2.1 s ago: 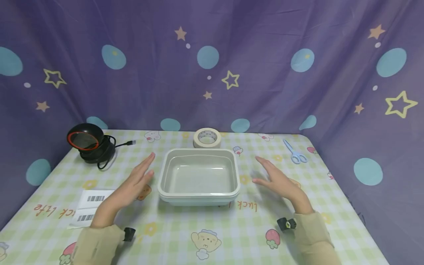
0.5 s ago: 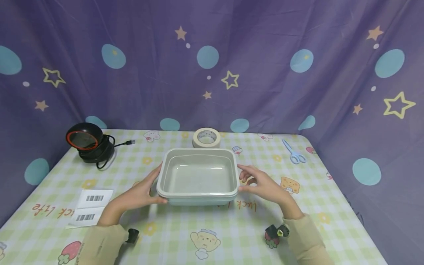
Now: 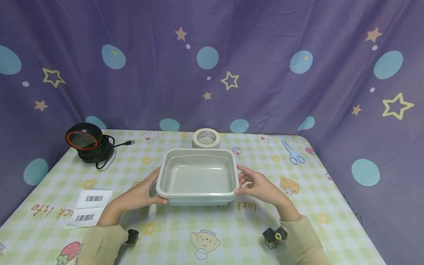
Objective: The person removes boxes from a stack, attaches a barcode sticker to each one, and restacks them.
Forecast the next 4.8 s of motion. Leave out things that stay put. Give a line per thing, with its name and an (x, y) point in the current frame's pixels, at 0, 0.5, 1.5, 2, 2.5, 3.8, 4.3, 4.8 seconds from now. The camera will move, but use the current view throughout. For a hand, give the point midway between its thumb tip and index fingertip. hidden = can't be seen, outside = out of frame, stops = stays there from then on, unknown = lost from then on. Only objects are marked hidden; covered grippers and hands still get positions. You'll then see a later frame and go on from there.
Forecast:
white plastic box: (199, 175) (199, 175) (198, 173) (197, 172) (198, 171) (197, 169) (201, 158) (225, 143)
right hand: (231, 178) (229, 179) (225, 176) (224, 175) (225, 174) (224, 184) (230, 177) (253, 164)

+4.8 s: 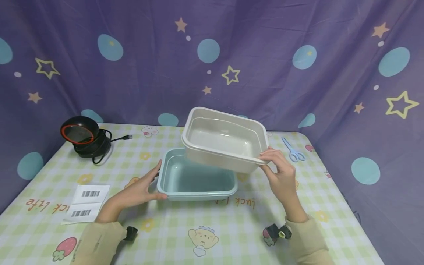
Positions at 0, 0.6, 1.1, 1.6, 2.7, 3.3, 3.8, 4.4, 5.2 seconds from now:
white plastic box: (225, 140) (254, 140) (265, 148) (271, 158) (275, 166) stops
right hand: (253, 162) (279, 158) (291, 167) (296, 174) (301, 184) (302, 179) (301, 177) (304, 177) (306, 175)

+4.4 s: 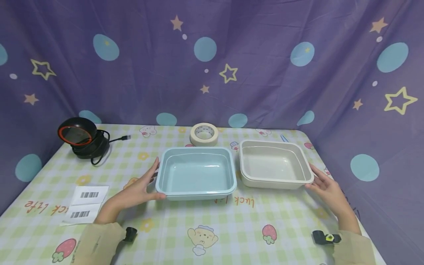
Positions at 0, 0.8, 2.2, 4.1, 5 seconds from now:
light blue plastic box: (197, 173) (192, 170) (187, 165) stops
barcode sticker sheet: (85, 205) (85, 205) (85, 205) (91, 206) (152, 178)
white barcode sticker: (89, 195) (89, 195) hidden (95, 195) (155, 165)
left hand: (158, 176) (156, 174) (119, 178) (74, 202) (135, 172)
right hand: (303, 175) (305, 173) (302, 172) (294, 170) (243, 168)

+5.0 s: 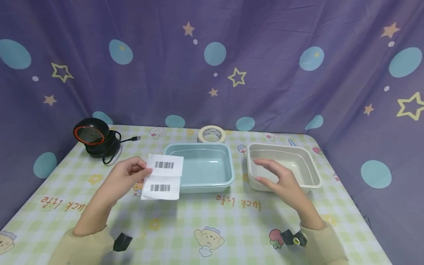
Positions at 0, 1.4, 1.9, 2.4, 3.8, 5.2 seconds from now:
barcode sticker sheet: (162, 177) (223, 178) (224, 178) (226, 177) (226, 174) (225, 170)
white barcode sticker: (164, 165) (224, 158) (225, 159) (227, 159) (229, 158) (248, 146)
left hand: (145, 171) (209, 170) (213, 172) (215, 176) (211, 173) (206, 169)
right hand: (251, 170) (215, 171) (213, 172) (217, 171) (227, 164) (256, 151)

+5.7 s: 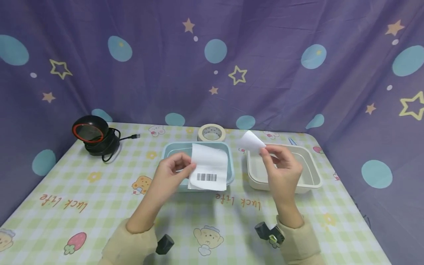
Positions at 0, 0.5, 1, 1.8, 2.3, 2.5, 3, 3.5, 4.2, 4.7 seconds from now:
barcode sticker sheet: (208, 167) (157, 168) (125, 181) (117, 202) stops
white barcode sticker: (251, 142) (250, 143) (249, 144) (246, 146) (243, 147) (242, 147) (240, 148) (235, 150) (223, 157) (229, 155)
left hand: (189, 166) (141, 164) (114, 173) (100, 200) unknown
right hand: (259, 148) (257, 150) (258, 149) (254, 151) (251, 153) (250, 153) (247, 154) (240, 157) (226, 163) (220, 166)

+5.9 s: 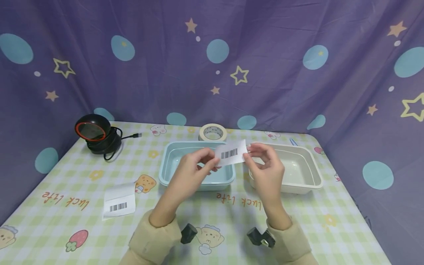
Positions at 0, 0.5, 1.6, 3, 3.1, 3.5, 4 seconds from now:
white barcode sticker: (230, 153) (229, 152) (207, 180) (198, 196) (198, 195) (197, 193) (196, 192)
left hand: (215, 162) (210, 160) (189, 184) (181, 201) (181, 201) (181, 198) (180, 196)
right hand: (243, 150) (240, 154) (215, 181) (205, 195) (205, 194) (205, 192) (205, 188)

